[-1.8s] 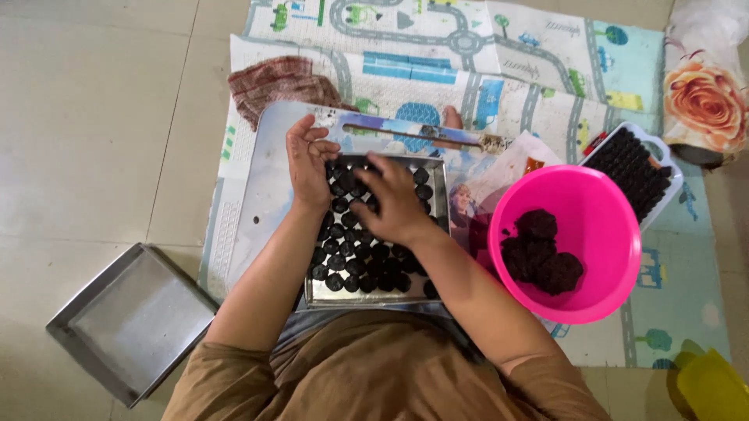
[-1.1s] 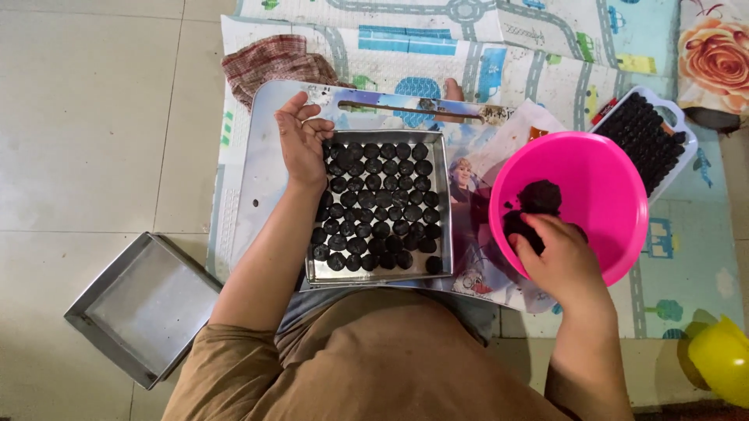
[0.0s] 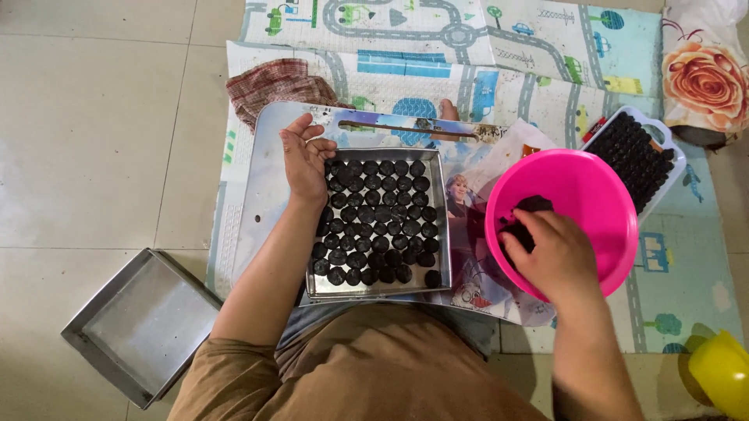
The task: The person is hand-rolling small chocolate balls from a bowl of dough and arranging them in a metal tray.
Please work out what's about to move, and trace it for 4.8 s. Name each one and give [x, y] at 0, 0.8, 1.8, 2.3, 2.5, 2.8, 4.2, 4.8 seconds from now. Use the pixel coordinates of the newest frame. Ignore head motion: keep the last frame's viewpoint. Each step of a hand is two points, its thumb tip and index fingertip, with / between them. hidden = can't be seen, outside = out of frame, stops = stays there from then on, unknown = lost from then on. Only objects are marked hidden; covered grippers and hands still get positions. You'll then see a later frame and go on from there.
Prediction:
right hand: [507, 237]/[517, 212] [506, 227]/[514, 213] [538, 213]/[540, 201] [541, 221]/[547, 201] [541, 222]/[547, 206] [538, 220]/[544, 205] [556, 223]/[555, 216] [550, 222]/[550, 215]

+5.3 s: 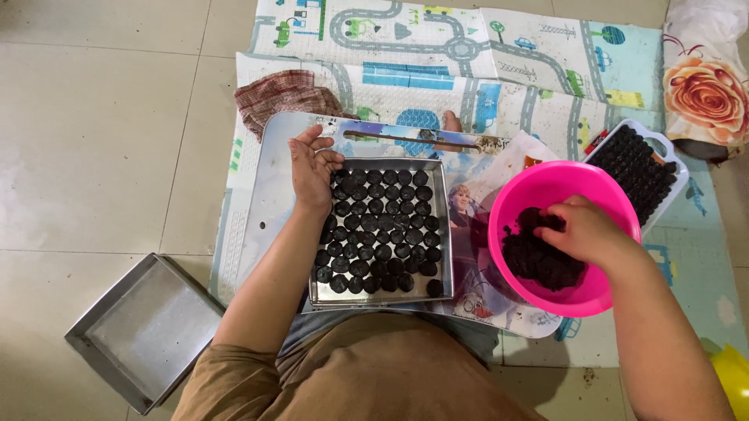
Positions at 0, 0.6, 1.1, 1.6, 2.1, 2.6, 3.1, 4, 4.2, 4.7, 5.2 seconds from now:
metal tray of chocolate balls: [382, 232] [382, 232] [382, 232] [382, 232] [382, 232] [382, 232] [382, 232] [382, 232] [361, 229] [360, 205] [355, 186]
small piece of chocolate dough: [555, 223] [567, 218] [563, 232] [520, 244] [359, 157] [362, 120] [359, 121] hidden hidden hidden hidden
left hand: [288, 143]/[319, 129] [290, 139]/[321, 127] [323, 126]/[342, 115] [360, 148]/[362, 137] [342, 132]/[362, 127] [345, 119]/[354, 112] [353, 120]/[360, 115] [362, 134]/[362, 123] [366, 138]/[365, 124] [353, 111]/[355, 99] [345, 88]/[348, 91]
right hand: [544, 231]/[543, 220] [557, 220]/[554, 208] [558, 237]/[553, 226] [519, 256]/[520, 241] [363, 160]/[358, 149] [357, 123]/[363, 104] [356, 121]/[359, 108] [358, 153]/[359, 120] [388, 164]/[390, 144] [381, 138]/[383, 133] [343, 105]/[345, 59]

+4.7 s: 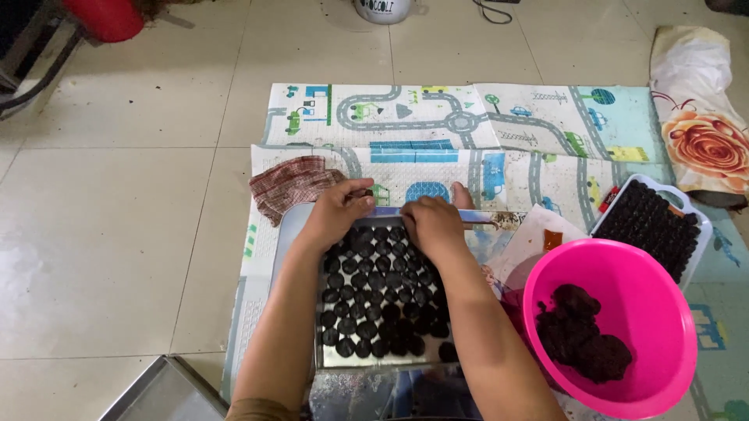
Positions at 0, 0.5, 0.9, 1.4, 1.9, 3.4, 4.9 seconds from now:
metal tray of chocolate balls: [386, 292] [380, 274] stops
left hand: [372, 199]/[373, 185] [361, 174]/[364, 175] [366, 180]/[370, 186] [362, 177]/[368, 192] [363, 177]/[367, 195] [366, 172]/[365, 199] [363, 174]/[366, 192]
right hand: [402, 220]/[403, 214] [361, 192]/[360, 150] [359, 188]/[355, 169] [357, 193]/[356, 169] [359, 191]/[361, 172] stops

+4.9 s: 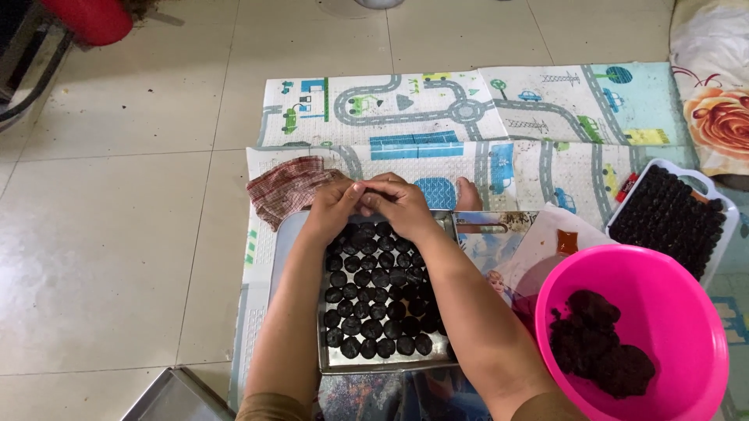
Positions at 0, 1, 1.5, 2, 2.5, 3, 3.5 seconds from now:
right hand: [364, 204]/[362, 186] [366, 192]/[363, 184] [369, 190]/[365, 185] [364, 198]/[364, 181] [361, 199]/[360, 183] [370, 200]/[366, 175] [374, 198]/[369, 172]

